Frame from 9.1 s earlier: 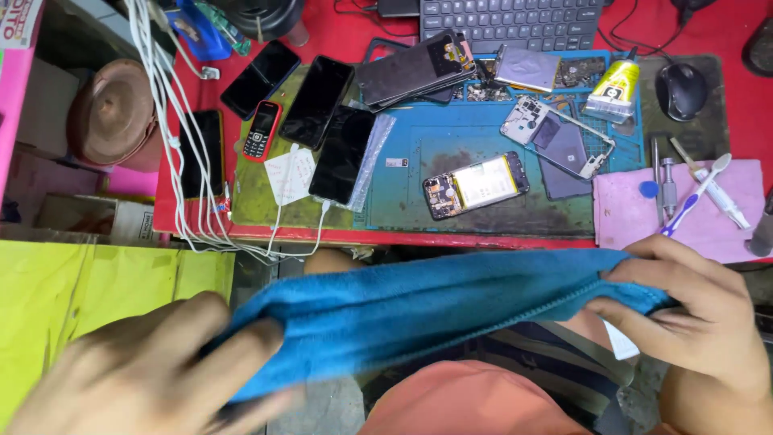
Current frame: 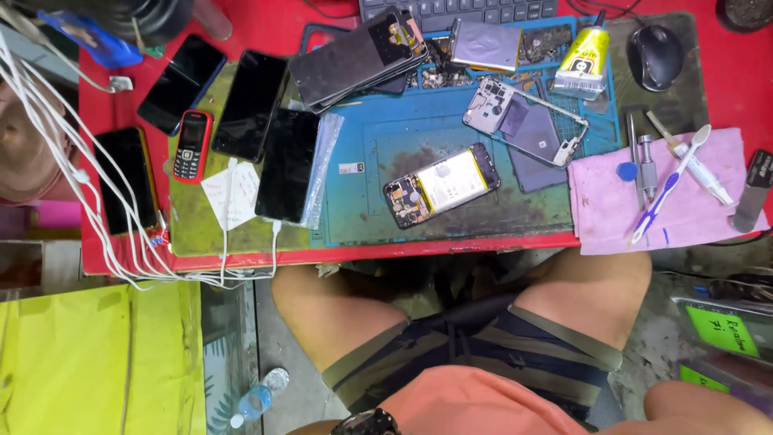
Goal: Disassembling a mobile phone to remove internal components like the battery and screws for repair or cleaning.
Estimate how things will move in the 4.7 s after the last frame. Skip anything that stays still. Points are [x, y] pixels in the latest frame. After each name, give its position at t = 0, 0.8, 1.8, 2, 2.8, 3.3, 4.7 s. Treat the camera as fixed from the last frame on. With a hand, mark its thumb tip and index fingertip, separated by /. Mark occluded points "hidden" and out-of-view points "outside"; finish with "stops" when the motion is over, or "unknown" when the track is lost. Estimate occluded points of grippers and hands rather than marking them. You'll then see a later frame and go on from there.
left hand: [548, 424]/outside outside [403, 184]/[406, 183] [406, 185]/[408, 183] [401, 185]/[401, 182] [436, 228]/[411, 190] [425, 224]/[411, 191]

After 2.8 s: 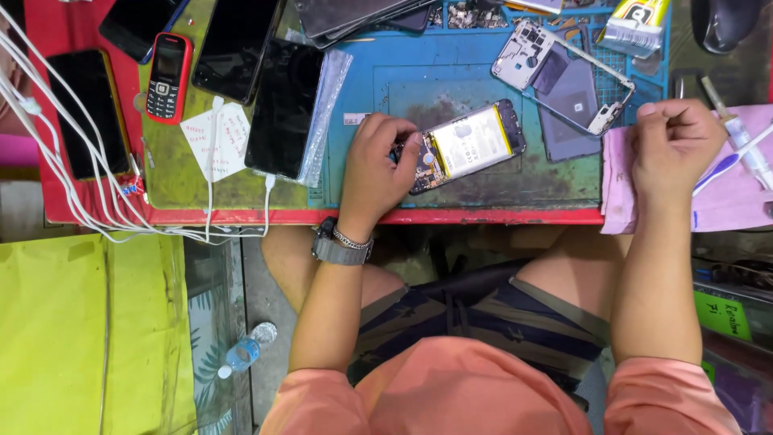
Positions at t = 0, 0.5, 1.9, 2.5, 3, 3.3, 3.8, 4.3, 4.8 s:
left hand: [414, 138]/[414, 135] [448, 190]/[424, 145] [437, 185]/[423, 146] [432, 179]/[426, 144] [433, 176]/[432, 163] [434, 176]/[433, 162] [434, 176]/[433, 162] [432, 175]/[432, 163] [433, 177]/[435, 174]
right hand: [648, 107]/[647, 117] [648, 107]/[647, 109] [765, 70]/[741, 75] [482, 199]/[477, 177] [475, 206]/[476, 195] [474, 205]/[473, 195] [488, 193]/[482, 187] [468, 192]/[466, 182] [472, 189]/[479, 188]

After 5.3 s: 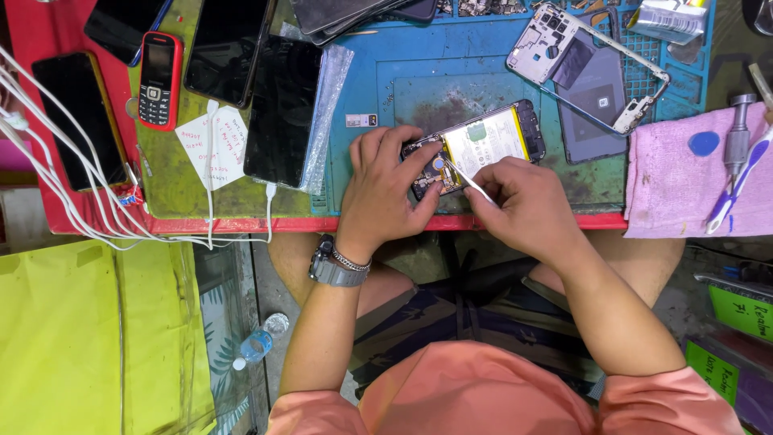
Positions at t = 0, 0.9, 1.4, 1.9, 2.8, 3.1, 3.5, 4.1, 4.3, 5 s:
metal tweezers: [478, 190] [464, 191] [471, 186] [461, 188] [480, 191] [479, 188] [477, 187] [476, 186] [473, 186] [479, 197]
left hand: [438, 185]/[438, 147] [438, 185]/[443, 159] [440, 177]/[433, 176] [441, 181]/[434, 180] [436, 182]/[444, 155] [444, 194]/[445, 157] [444, 191]/[445, 158] [438, 180]/[442, 159] [440, 180]/[444, 159] [452, 169]/[442, 159]
right hand: [471, 191]/[476, 188] [463, 196]/[464, 189] [472, 194]/[475, 191] [461, 194]/[467, 191] [488, 201]/[491, 195] [491, 194]/[496, 194] [477, 209]/[476, 202] [487, 195]/[487, 189] [487, 195]/[487, 189] [488, 205]/[492, 199]

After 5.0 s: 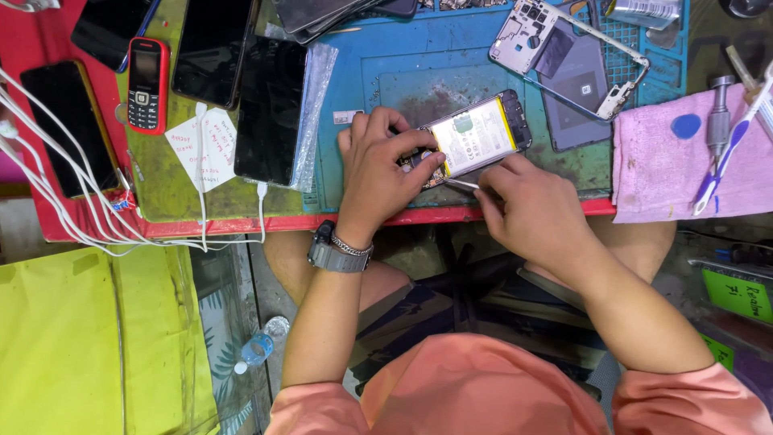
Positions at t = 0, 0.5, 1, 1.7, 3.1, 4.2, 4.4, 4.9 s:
metal tweezers: [470, 186] [454, 180] [463, 180] [469, 179] [496, 164] hidden hidden [418, 158]
opened phone with exposed battery: [463, 140] [462, 139] [460, 141] [463, 139] [458, 144] [429, 159] [426, 155] [460, 146]
left hand: [441, 158]/[431, 149] [440, 159]/[430, 148] [438, 159]/[428, 150] [440, 160]/[431, 147] [429, 197]/[419, 125] [417, 175]/[404, 109] [417, 176]/[406, 110] [406, 163]/[409, 118]
right hand: [479, 193]/[482, 188] [476, 196]/[481, 190] [478, 184]/[485, 184] [477, 183]/[480, 179] [499, 176]/[503, 168] [441, 149]/[451, 156] [440, 153]/[451, 157] [433, 169]/[437, 166]

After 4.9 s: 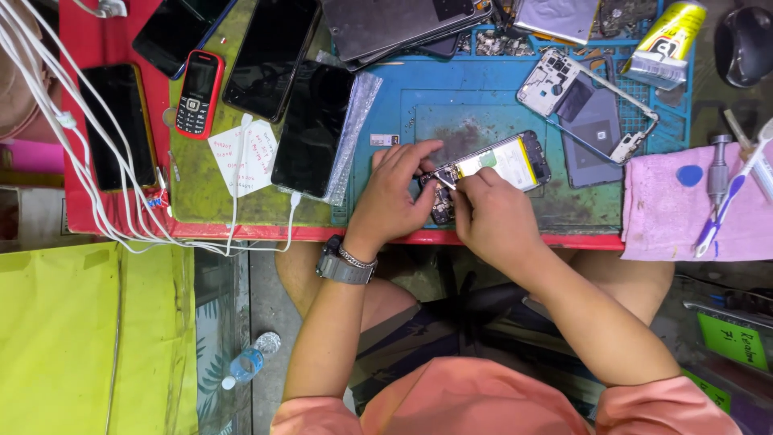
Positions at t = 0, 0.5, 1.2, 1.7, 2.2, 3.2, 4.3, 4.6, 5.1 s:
metal tweezers: [449, 184] [492, 197] [703, 176] [703, 179] [702, 187] [701, 204] stops
gray precision screwdriver: [717, 178] [717, 178] [717, 178] [717, 178] [728, 167] [607, 164] [532, 152] [537, 152] [529, 162]
left hand: [434, 187]/[443, 147] [434, 176]/[447, 154] [434, 175]/[435, 172] [434, 168]/[435, 169] [441, 161]/[441, 161] [444, 165]/[440, 165] [456, 159]/[441, 163] [452, 163]/[444, 154] [449, 221]/[433, 170]
right hand: [457, 195]/[460, 193] [492, 198]/[494, 195] [695, 196]/[705, 182] [695, 197]/[702, 181] [698, 196]/[697, 181] [607, 167]/[604, 157] [524, 157]/[518, 145] [508, 161]/[522, 145] [513, 170]/[531, 149]

